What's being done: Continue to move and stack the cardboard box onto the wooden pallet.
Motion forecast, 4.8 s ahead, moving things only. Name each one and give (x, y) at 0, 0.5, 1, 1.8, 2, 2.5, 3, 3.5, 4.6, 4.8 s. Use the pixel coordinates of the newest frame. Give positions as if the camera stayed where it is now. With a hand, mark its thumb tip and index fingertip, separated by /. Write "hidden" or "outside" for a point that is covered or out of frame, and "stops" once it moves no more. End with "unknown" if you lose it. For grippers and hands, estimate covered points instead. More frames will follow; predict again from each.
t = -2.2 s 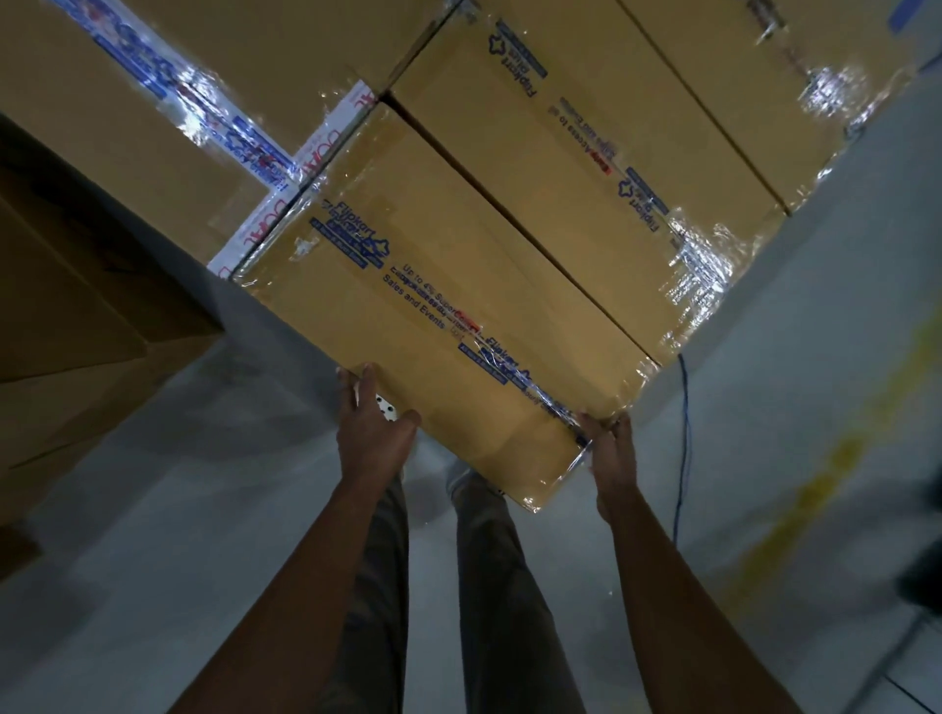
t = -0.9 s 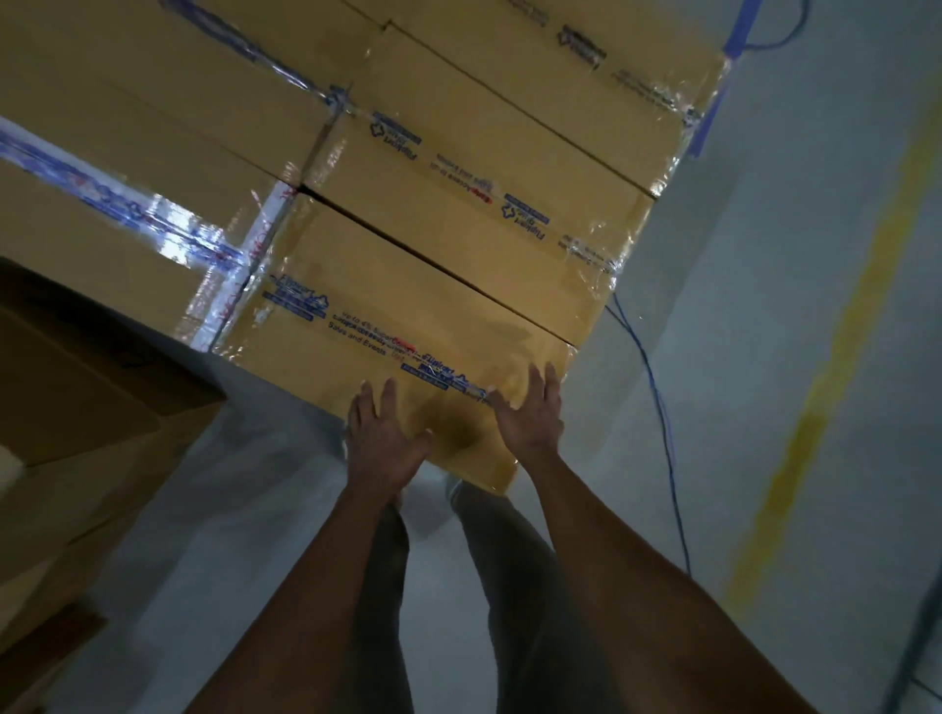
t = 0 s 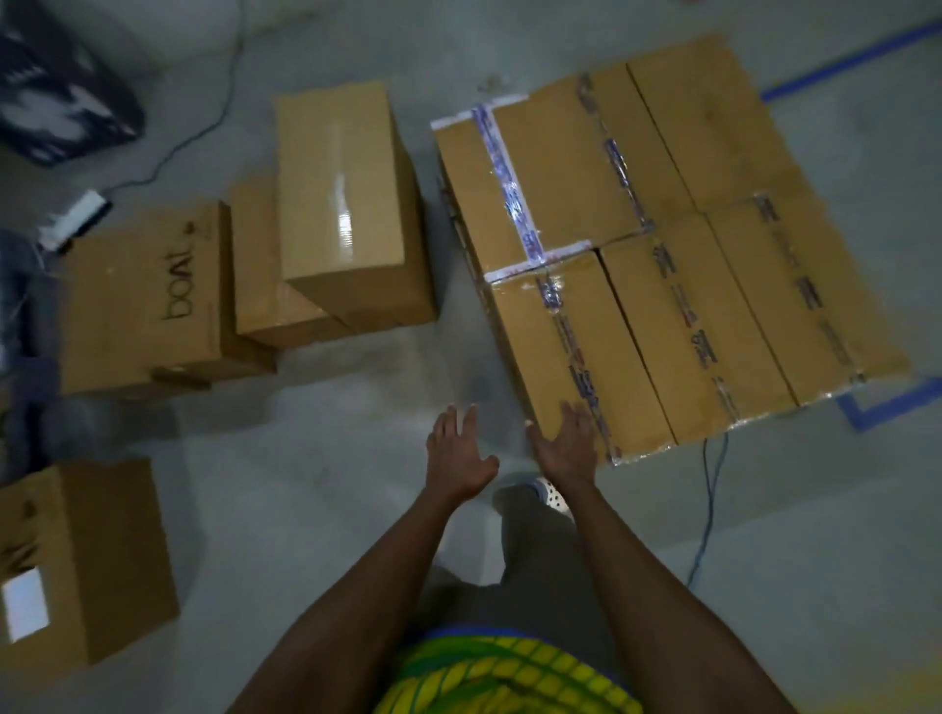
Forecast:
cardboard box with Flipkart tape: (577, 361) (577, 361) (577, 361) (563, 352) (562, 347) (560, 348) (573, 355) stops
left hand: (496, 458)/(469, 405) (316, 548)/(274, 496) (426, 489)/(398, 422) (536, 316)/(516, 313) (539, 311)/(516, 311) (540, 313)/(513, 313) (499, 345)/(468, 330) (286, 394)/(248, 391) (307, 176)/(293, 177) (300, 178)/(275, 189)
right hand: (530, 424)/(565, 405) (358, 531)/(382, 478) (453, 469)/(480, 424) (597, 298)/(629, 293) (581, 305)/(624, 296) (577, 314)/(624, 295) (513, 354)/(555, 336) (340, 354)/(383, 313) (361, 157)/(386, 170) (372, 168)/(402, 175)

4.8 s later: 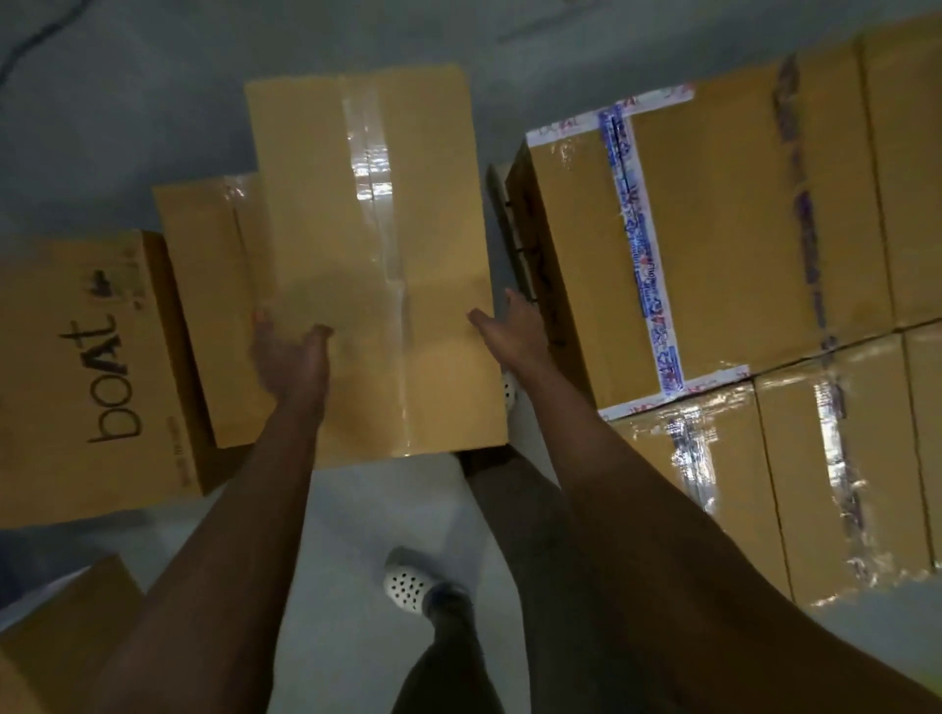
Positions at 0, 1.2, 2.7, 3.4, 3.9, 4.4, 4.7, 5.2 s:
plain cardboard box with clear tape: (380, 265) (361, 389) outside outside outside outside outside outside
left hand: (329, 321)/(275, 320) (492, 546)/(477, 364) outside outside outside outside outside outside
right hand: (467, 307)/(506, 292) outside/(258, 656) outside outside outside outside outside outside

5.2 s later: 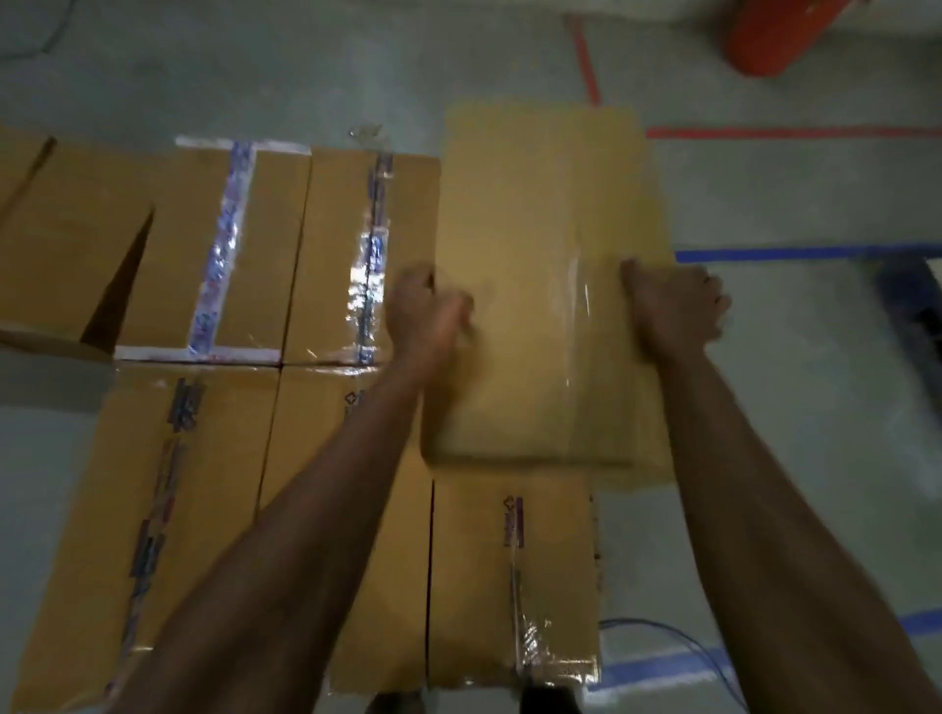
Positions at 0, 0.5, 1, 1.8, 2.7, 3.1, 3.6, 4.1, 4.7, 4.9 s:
plain cardboard box with clear tape: (556, 294) (544, 256) (521, 224) (521, 248) (523, 250) (527, 258) (530, 222) stops
left hand: (467, 312)/(460, 304) (477, 341)/(457, 336) (459, 279)/(434, 259) (462, 314)/(436, 289) (459, 309)/(432, 284) (463, 310)/(433, 287) (472, 486)/(440, 456) (448, 519)/(436, 467) outside outside
right hand: (629, 255)/(684, 275) (621, 368)/(637, 367) (602, 276)/(618, 279) (604, 316)/(624, 316) (600, 316)/(618, 318) (603, 317)/(621, 318) (561, 424)/(569, 443) (533, 449)/(549, 451) outside outside

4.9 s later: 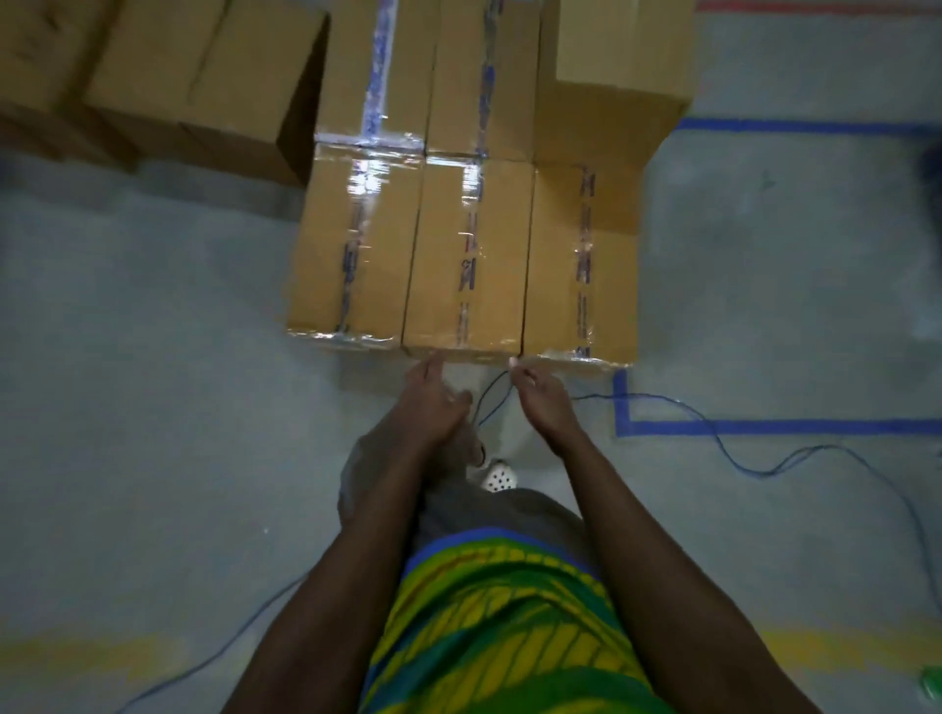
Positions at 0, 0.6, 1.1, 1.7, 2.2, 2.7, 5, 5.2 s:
left hand: (470, 392)/(440, 352) (72, 398)/(66, 364) outside outside outside outside outside outside
right hand: (512, 359)/(504, 379) (99, 331)/(115, 350) outside outside outside outside unknown

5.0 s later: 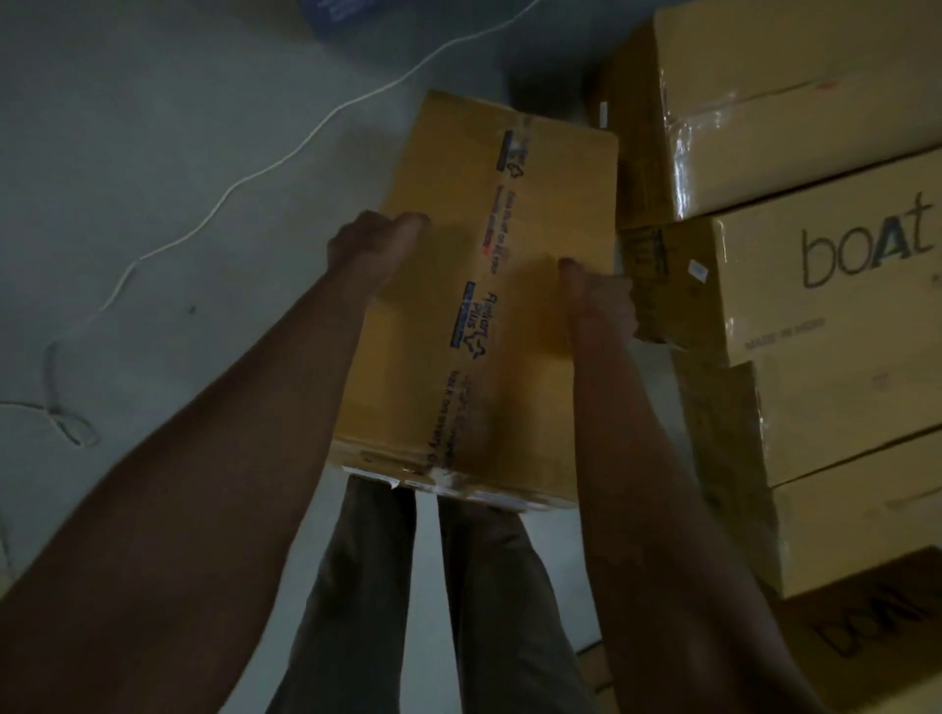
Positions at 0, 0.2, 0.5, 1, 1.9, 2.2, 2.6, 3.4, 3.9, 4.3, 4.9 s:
boAt cardboard box with white label: (483, 302) (496, 275) (518, 281) outside outside outside outside outside outside outside outside
left hand: (430, 208)/(401, 237) (452, 208)/(414, 234) (661, 116)/(459, 30) outside outside outside outside outside outside outside outside

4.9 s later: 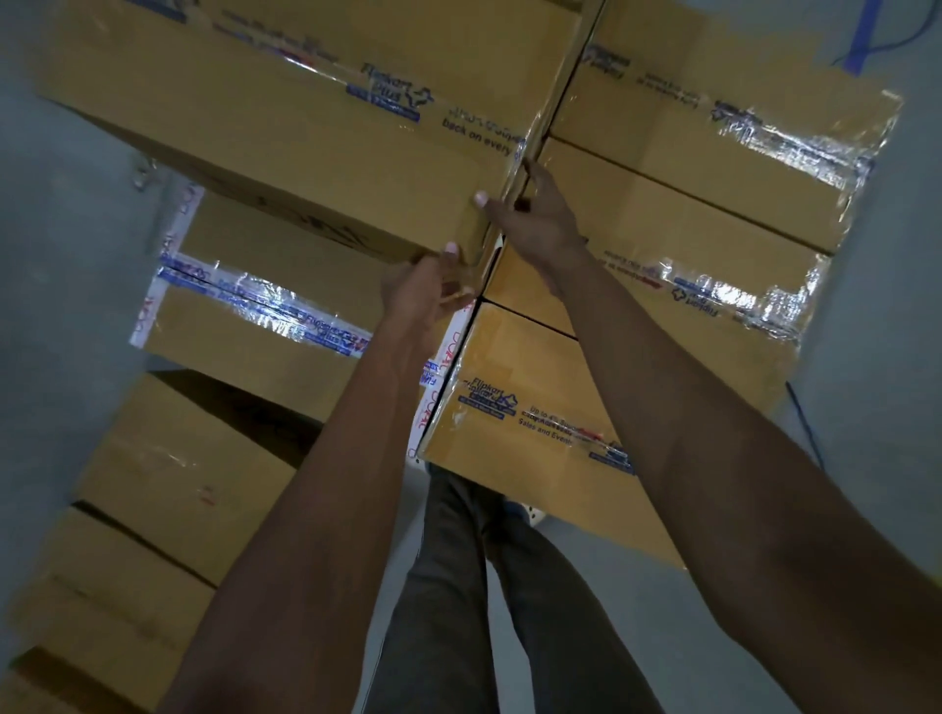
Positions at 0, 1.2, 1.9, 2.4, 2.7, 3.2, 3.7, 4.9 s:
boAt cardboard box with white label: (309, 96) (314, 62) (342, 96) (341, 94) (346, 97) (324, 80) (323, 92) (332, 97)
left hand: (459, 253)/(456, 261) (132, 90)/(85, 79) outside outside outside outside outside (241, 398)/(188, 336)
right hand: (471, 189)/(521, 161) (424, 179)/(517, 186) outside (517, 3)/(605, 0) (525, 2)/(599, 10) outside (491, 10)/outside (334, 324)/(410, 280)

